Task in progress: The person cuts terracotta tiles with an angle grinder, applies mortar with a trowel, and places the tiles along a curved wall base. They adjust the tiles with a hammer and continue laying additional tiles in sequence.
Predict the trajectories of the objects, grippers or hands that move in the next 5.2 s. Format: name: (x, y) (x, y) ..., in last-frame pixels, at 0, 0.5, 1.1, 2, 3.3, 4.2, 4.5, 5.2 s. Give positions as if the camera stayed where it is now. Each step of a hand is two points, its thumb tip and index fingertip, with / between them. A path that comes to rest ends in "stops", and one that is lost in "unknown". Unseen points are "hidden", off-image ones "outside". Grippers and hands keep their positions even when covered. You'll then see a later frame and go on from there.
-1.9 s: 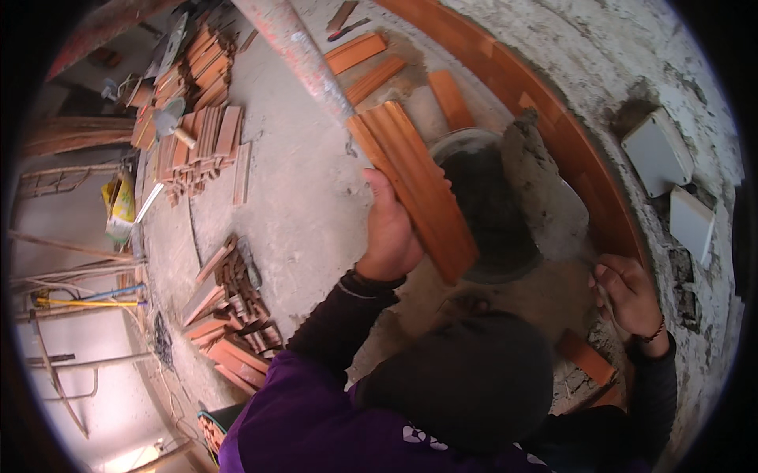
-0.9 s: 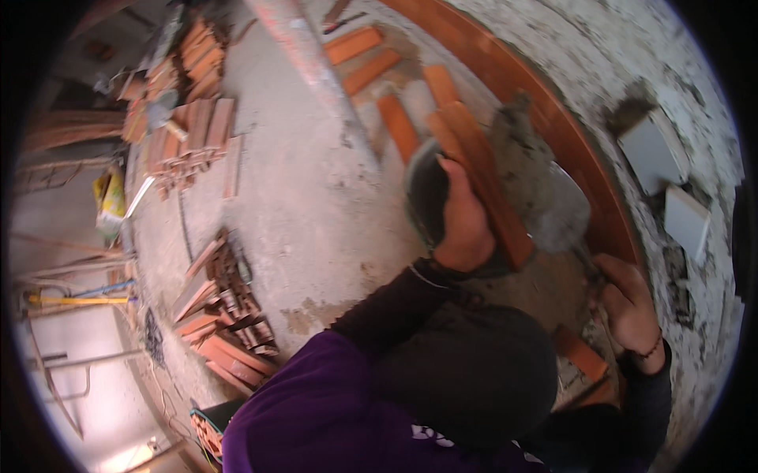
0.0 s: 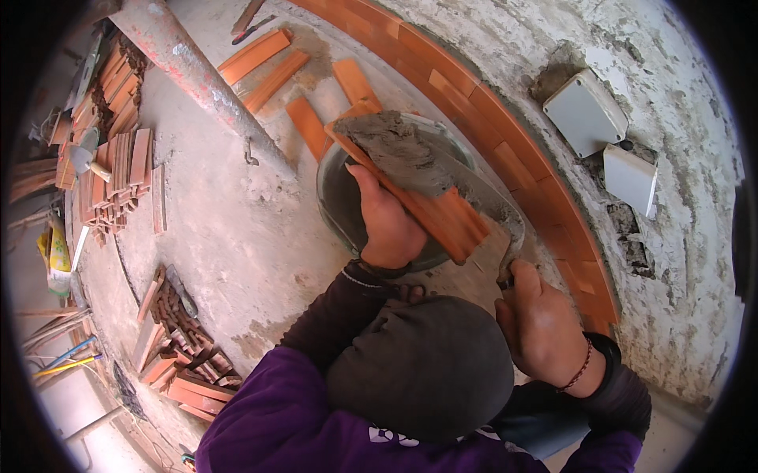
terracotta tile: (409, 183) (410, 188) (419, 204) (399, 212) (389, 187) (387, 168) (387, 168) (372, 166)
steel trowel with wooden handle: (491, 213) (525, 199) (530, 180) (504, 155) (475, 230) (461, 232) (463, 183) (453, 233)
left hand: (354, 164)/(395, 136) (362, 159)/(412, 145) (374, 163)/(433, 161) (370, 155)/(418, 169) (358, 134)/(400, 136) (343, 123)/(394, 118) (338, 124)/(385, 115) (324, 132)/(371, 123)
right hand: (504, 313)/(513, 274) (580, 272)/(586, 261) (589, 199)/(607, 240) (565, 172)/(587, 185) (535, 243)/(553, 264) (520, 255)/(537, 270) (535, 218)/(553, 235) (511, 259)/(526, 276)

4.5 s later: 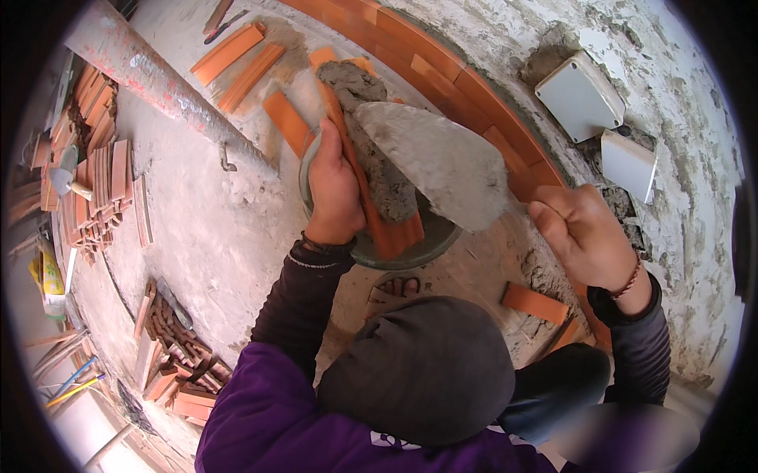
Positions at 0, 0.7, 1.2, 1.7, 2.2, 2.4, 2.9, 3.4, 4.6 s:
terracotta tile: (373, 162) (357, 160) (347, 165) (293, 215) (295, 215) (296, 215) (292, 209) (355, 134) (386, 152)
steel trowel with wooden handle: (456, 175) (447, 228) (442, 219) (415, 152) (411, 188) (409, 203) (436, 211) (507, 201) (510, 212)
left hand: (318, 118)/(368, 105) (303, 128)/(353, 114) (291, 128)/(339, 113) (260, 187)/(298, 168) (261, 190)/(297, 166) (260, 190)/(298, 167) (246, 185)/(281, 159) (299, 117)/(339, 83) (340, 108)/(386, 100)
right hand: (534, 210)/(554, 227) (510, 253)/(525, 269) (511, 249)/(521, 261) (440, 161)/(442, 157) (438, 200)/(442, 198) (444, 207)/(448, 205) (498, 226)/(496, 213) (525, 301)/(533, 276) (576, 235)/(589, 240)

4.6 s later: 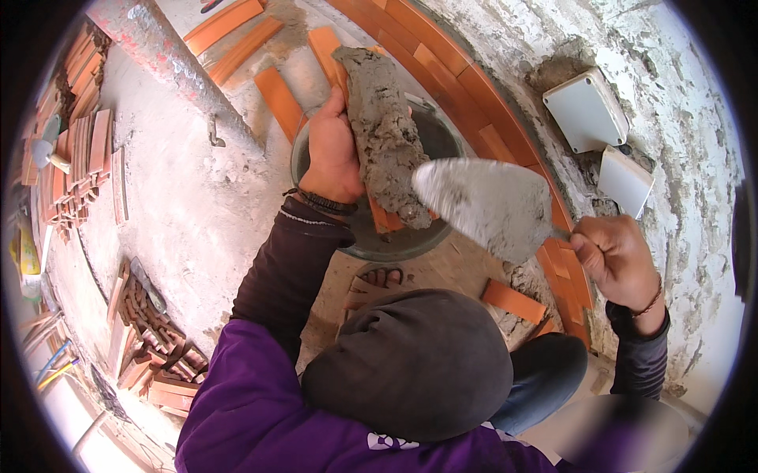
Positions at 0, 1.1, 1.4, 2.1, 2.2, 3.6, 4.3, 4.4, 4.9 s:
terracotta tile: (385, 140) (389, 151) (383, 158) (373, 174) (373, 173) (296, 162) (553, 142) (638, 193) (621, 348)
steel trowel with wooden handle: (509, 213) (493, 154) (504, 122) (478, 158) (477, 141) (444, 192) (481, 193) stops
left hand: (342, 89)/(392, 86) (355, 87)/(406, 91) (356, 96)/(401, 108) (355, 112)/(411, 123) (356, 114)/(412, 125) (283, 117)/(330, 117) (591, 97)/(620, 80) (687, 165)/(687, 159) (649, 327)/(646, 319)
right hand: (573, 243)/(584, 248) (560, 186)/(578, 196) (573, 168)/(593, 181) (522, 191)/(539, 196) (525, 179)/(541, 184) (474, 182)/(486, 177) (553, 331)/(552, 329) (543, 345)/(542, 342) (574, 392)/(593, 361)

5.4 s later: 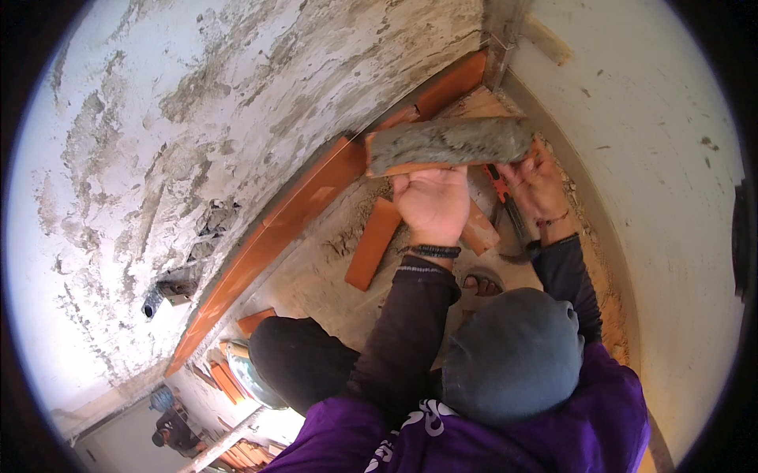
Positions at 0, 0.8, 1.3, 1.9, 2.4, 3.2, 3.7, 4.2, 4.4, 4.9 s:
terracotta tile: (448, 144) (415, 119) (415, 114) (412, 109) (410, 105) (405, 105) stops
left hand: (397, 161)/(413, 126) (380, 153)/(392, 126) (377, 149)/(391, 120) (366, 141)/(381, 114) (354, 140)/(382, 117) (360, 127)/(378, 120) (355, 129)/(374, 125) (356, 131)/(374, 127) (354, 131)/(374, 126) (357, 125)/(377, 121)
right hand: (525, 157)/(517, 126) (475, 94)/(465, 82) (464, 85)/(462, 72) (453, 76)/(458, 44) (448, 72)/(462, 43) (441, 69)/(461, 48) (438, 65)/(448, 57) (427, 74)/(448, 58) (435, 68)/(449, 55) (519, 229)/(515, 204)

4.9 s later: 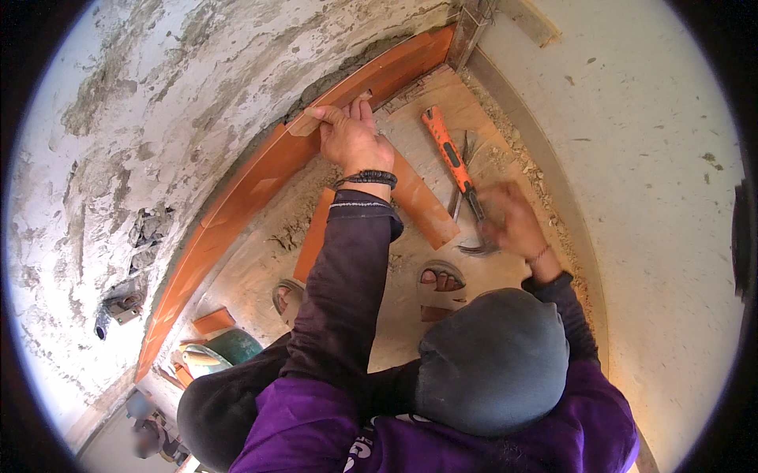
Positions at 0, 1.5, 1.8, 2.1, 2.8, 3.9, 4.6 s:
orange-handled claw hammer: (461, 177) (420, 175) (431, 180) (427, 174) (424, 172) (440, 162) (441, 161)
right hand: (486, 221)/(484, 195) (449, 283)/(458, 257) (461, 275)/(466, 224) (465, 270)/(462, 212) (467, 268)/(459, 205) (481, 261)/(469, 199) (483, 261)/(469, 201)

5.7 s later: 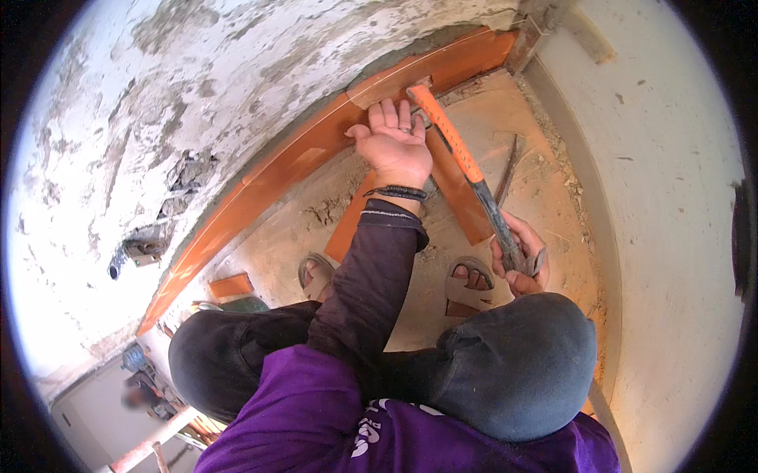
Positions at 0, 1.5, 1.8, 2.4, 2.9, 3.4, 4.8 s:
orange-handled claw hammer: (473, 175) (480, 171) (479, 158) (505, 157) (500, 152) (496, 151) (491, 150)
left hand: (346, 127)/(375, 95) (340, 105)/(380, 85) (349, 99)/(387, 90) (350, 93)/(387, 86) (350, 87)/(384, 73) (348, 88)/(386, 74) (347, 88)/(375, 76)
right hand: (509, 275)/(498, 215) (512, 265)/(503, 206) (512, 263)/(505, 200) (527, 261)/(521, 198) (529, 256)/(521, 193) (527, 261)/(518, 196) (526, 263)/(517, 195)

